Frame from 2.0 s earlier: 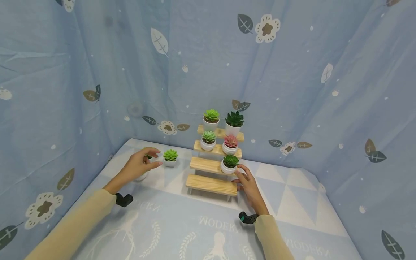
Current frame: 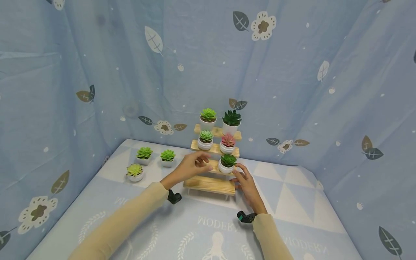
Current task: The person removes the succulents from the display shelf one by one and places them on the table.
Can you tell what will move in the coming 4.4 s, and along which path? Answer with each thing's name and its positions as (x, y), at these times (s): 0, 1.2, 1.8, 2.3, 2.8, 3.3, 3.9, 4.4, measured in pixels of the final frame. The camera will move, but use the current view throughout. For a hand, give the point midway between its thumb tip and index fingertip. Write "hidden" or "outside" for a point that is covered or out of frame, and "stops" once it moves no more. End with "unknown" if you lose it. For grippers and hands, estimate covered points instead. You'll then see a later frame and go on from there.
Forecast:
small dark green succulent in round white pot: (228, 163) (228, 163) (228, 163) (228, 164) (226, 164) (221, 161) (214, 161) (206, 161)
left hand: (210, 163) (222, 162) (226, 163) (226, 163) (225, 164) (221, 161) (212, 159) (206, 160)

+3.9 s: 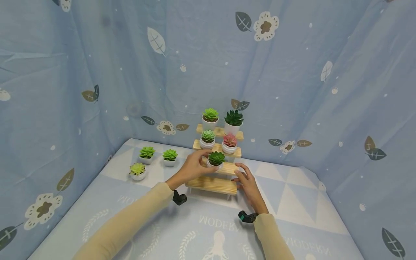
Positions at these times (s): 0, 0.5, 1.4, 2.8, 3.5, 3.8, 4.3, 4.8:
small dark green succulent in round white pot: (216, 160) (208, 160) (192, 164) (170, 167) (165, 171) (164, 172) stops
left hand: (214, 159) (208, 160) (191, 162) (168, 166) (163, 169) (163, 171) stops

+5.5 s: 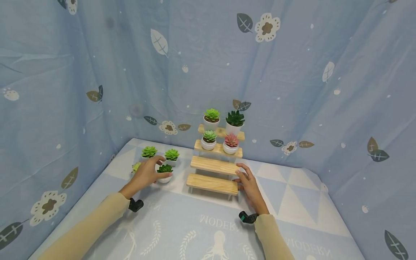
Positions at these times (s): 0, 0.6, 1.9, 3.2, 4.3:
pale mint green succulent in round white pot: (209, 140) (209, 140) (209, 140) (209, 140) (199, 141)
left hand: (166, 167) (183, 154) (205, 141) (209, 141) (200, 140)

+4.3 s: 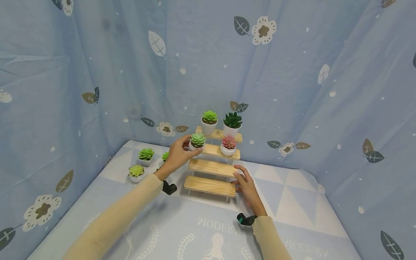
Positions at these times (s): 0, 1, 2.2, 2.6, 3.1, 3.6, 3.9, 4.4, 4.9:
pale mint green succulent in round white pot: (197, 143) (187, 150) (175, 158) (169, 160) (163, 164) (155, 167) (151, 174) (140, 177) (134, 180)
left hand: (197, 142) (186, 150) (174, 157) (167, 160) (160, 162) (152, 166) (148, 173) (139, 176) (132, 180)

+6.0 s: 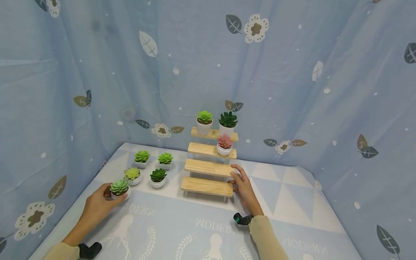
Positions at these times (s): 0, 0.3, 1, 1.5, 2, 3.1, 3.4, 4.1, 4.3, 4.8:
left hand: (118, 190) (118, 191) (117, 187) (130, 169) (162, 160) (201, 152) (209, 150) (220, 146) (221, 145) (224, 147)

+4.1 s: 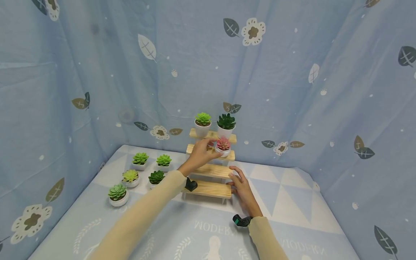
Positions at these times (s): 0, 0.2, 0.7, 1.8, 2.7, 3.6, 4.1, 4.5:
pink succulent in round white pot: (223, 147) (223, 147) (222, 147) (219, 150) (207, 156) (193, 162) (187, 167) (180, 170)
left hand: (218, 147) (220, 147) (222, 148) (219, 151) (207, 157) (193, 163) (187, 167) (179, 169)

